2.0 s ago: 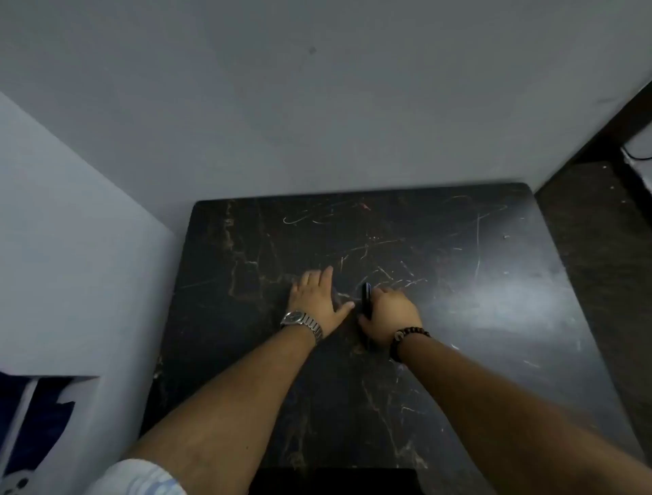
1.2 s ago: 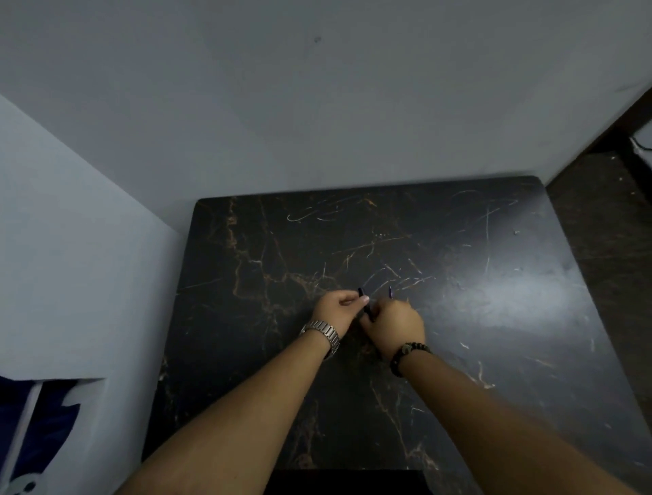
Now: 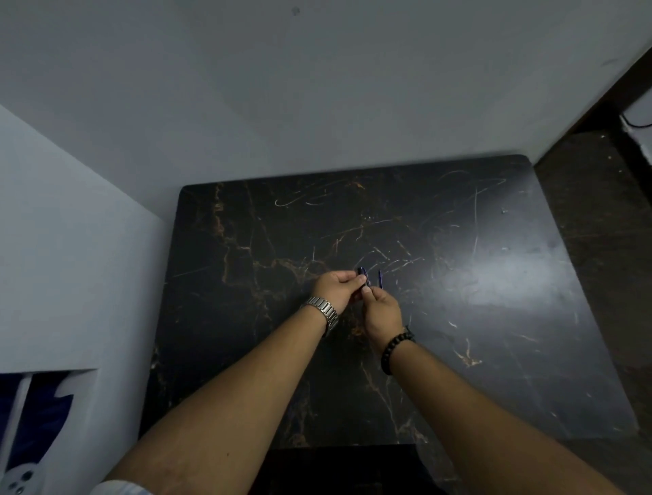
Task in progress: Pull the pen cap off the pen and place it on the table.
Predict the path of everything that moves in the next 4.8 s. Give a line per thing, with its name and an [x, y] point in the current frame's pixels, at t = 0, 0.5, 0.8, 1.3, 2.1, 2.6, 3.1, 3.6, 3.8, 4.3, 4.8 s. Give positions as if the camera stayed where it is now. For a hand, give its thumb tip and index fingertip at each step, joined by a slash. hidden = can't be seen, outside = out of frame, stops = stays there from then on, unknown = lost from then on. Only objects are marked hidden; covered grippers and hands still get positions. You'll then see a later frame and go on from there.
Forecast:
black pen barrel: [368, 291] [366, 326] [367, 322] [362, 326] [367, 330] [364, 335] [365, 333] [367, 330] [365, 327] stops
black pen cap with blue clip: [362, 275] [332, 281] [335, 282] stops
blue-tipped pen grip section: hidden [362, 305] [363, 299] [355, 290] [363, 293] [361, 295] [362, 292] [365, 289] [362, 286] stops
left hand: [362, 282]/[365, 281] [336, 279]/[334, 278] [341, 281]/[335, 280] [354, 294]/[362, 289] [371, 299]/[370, 294] [363, 302]/[362, 295] [359, 297]/[366, 292] [360, 295]/[371, 291] [363, 293]/[361, 284] [364, 287]/[360, 282] [361, 291]/[358, 283]
right hand: [365, 288]/[352, 297] [365, 327]/[354, 317] [366, 322]/[360, 313] [359, 315]/[355, 305] [363, 324]/[363, 320] [361, 327]/[357, 322] [362, 324]/[359, 321] [363, 322]/[364, 320] [360, 317]/[363, 313] stops

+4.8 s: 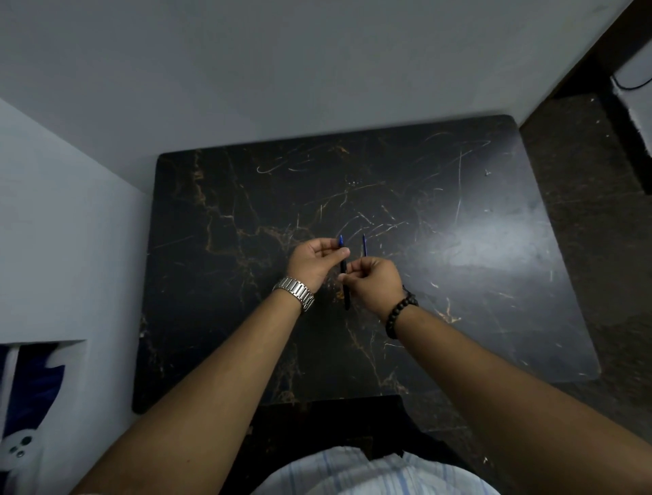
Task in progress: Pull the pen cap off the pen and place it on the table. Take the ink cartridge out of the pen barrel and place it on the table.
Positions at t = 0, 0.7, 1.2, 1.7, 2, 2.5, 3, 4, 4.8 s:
black pen barrel: [346, 287] [345, 292] [340, 297] [345, 301] [347, 302] [345, 299] [342, 312] [349, 287] [330, 292]
blue-tipped pen grip section: [341, 246] [332, 234] [300, 230] [312, 277] stops
thin blue ink cartridge: hidden [337, 258] [331, 265] [336, 269] [339, 271] [339, 263] [302, 245] [295, 265] [295, 265]
left hand: [344, 255]/[341, 247] [335, 240]/[331, 236] [307, 235]/[303, 236] [320, 281]/[310, 280] [317, 261]/[313, 270] [341, 263]/[340, 265] [301, 233]/[298, 232] [343, 305]/[338, 294] [336, 306]/[326, 304]
right hand: [342, 279]/[344, 274] [338, 285]/[343, 279] [335, 293]/[337, 288] [338, 296]/[344, 290] [339, 299]/[344, 293] [340, 294]/[343, 289] [336, 308]/[341, 302] [344, 283]/[349, 278] [369, 251]/[372, 252]

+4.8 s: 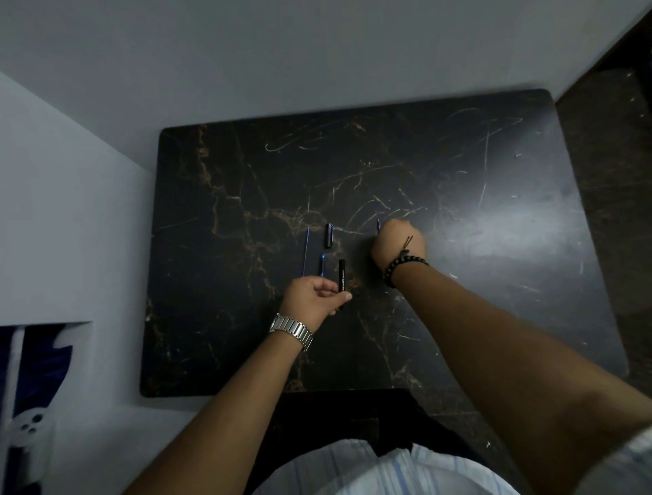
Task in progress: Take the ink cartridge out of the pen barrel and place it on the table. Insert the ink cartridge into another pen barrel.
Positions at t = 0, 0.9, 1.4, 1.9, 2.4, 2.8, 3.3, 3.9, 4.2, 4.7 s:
black pen barrel: [342, 282] [342, 271] [340, 277] [320, 284] [320, 282] [337, 275] [339, 279] stops
blue-tipped pen grip section: [322, 265] [322, 265] [322, 265] [330, 256] [338, 248] [363, 213] [354, 215] [357, 215] [356, 219] [351, 230]
thin blue ink cartridge: [378, 227] [369, 211] [346, 237] [322, 252] [320, 251] [339, 242] [344, 246] [345, 247] stops
left hand: [349, 297]/[339, 293] [350, 285]/[342, 278] [349, 287]/[341, 281] [326, 298]/[318, 291] [326, 295]/[318, 289] [342, 288]/[335, 281] [344, 290]/[337, 284] stops
right hand: [385, 239]/[388, 239] [366, 221]/[369, 212] [346, 252]/[348, 250] [330, 253]/[340, 260] [336, 253]/[340, 254] [362, 220]/[363, 212] [354, 223]/[354, 218] [357, 223]/[355, 217] [357, 225]/[354, 219] [352, 235]/[351, 230]

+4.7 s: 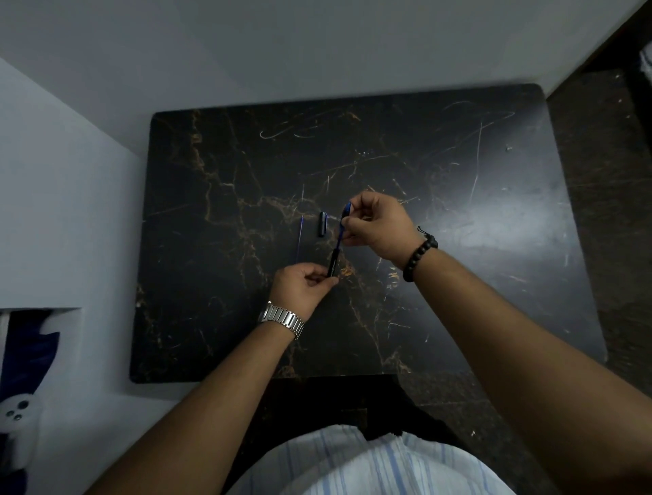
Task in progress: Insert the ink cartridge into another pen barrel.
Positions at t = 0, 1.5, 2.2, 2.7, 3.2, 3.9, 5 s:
black pen barrel: [331, 269] [341, 267] [344, 261] stops
blue-tipped pen grip section: [345, 215] [347, 232] stops
left hand: [336, 281]/[331, 275] [345, 279]/[342, 270] [347, 275]/[343, 265] [349, 274]/[343, 264] [350, 276]/[343, 266] stops
right hand: [345, 221]/[345, 216] [340, 240]/[352, 241] [356, 233]/[345, 219] [352, 231]/[343, 220] [351, 231]/[347, 219] [355, 232]/[346, 224] [351, 237]/[343, 229]

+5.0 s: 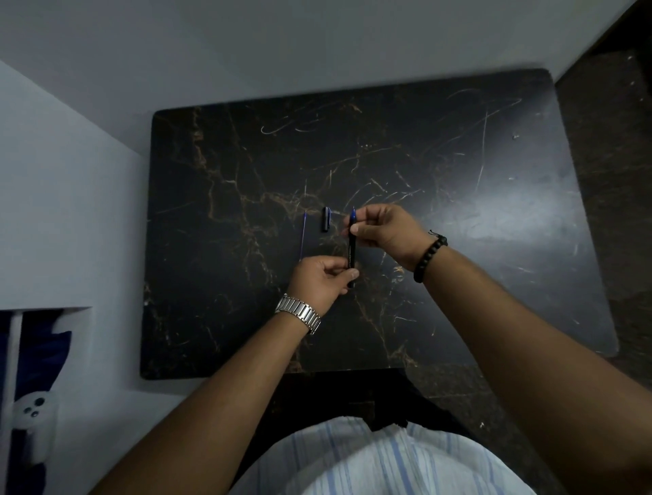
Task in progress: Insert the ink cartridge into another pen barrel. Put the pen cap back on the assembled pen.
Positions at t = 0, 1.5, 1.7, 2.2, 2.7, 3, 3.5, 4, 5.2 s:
black pen barrel: [351, 258] [339, 259] [341, 260] [341, 264] [346, 256] [349, 254] [351, 257] [351, 247] [291, 248]
black pen cap with blue clip: [326, 218] [352, 199] [353, 198] [348, 216] [350, 212] [354, 209] [356, 213] [354, 205] [287, 213]
left hand: [352, 274]/[346, 264] [338, 275]/[339, 265] [341, 276]/[340, 267] [343, 280]/[346, 269] [347, 269]/[347, 261] [350, 267]/[348, 260] [352, 270]/[353, 263] [355, 262]/[346, 254] [298, 257]/[289, 253]
right hand: [355, 231]/[347, 224] [361, 188]/[354, 188] [362, 187]/[355, 189] [351, 206]/[343, 207] [353, 205]/[343, 206] [358, 203]/[348, 203] [359, 209]/[349, 210] [367, 205]/[354, 197] [322, 224]/[323, 223]

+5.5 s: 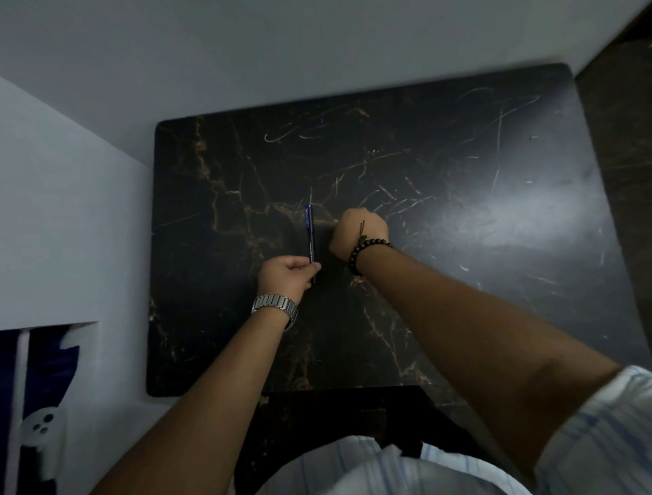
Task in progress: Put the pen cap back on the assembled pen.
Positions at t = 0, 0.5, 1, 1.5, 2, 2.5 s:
black pen barrel: [312, 253] [357, 241] [365, 242] stops
black pen cap with blue clip: [309, 217] [354, 210] [362, 211] stops
thin blue ink cartridge: hidden [393, 213] [387, 211] [386, 210] [386, 211] [385, 227]
left hand: [319, 264]/[310, 260] [363, 251]/[357, 249] [372, 255]/[363, 253] stops
right hand: [338, 235]/[347, 232] [387, 215]/[397, 223] [381, 209]/[395, 216] [379, 211]/[395, 215] [375, 209]/[393, 215] [388, 218]/[396, 232]

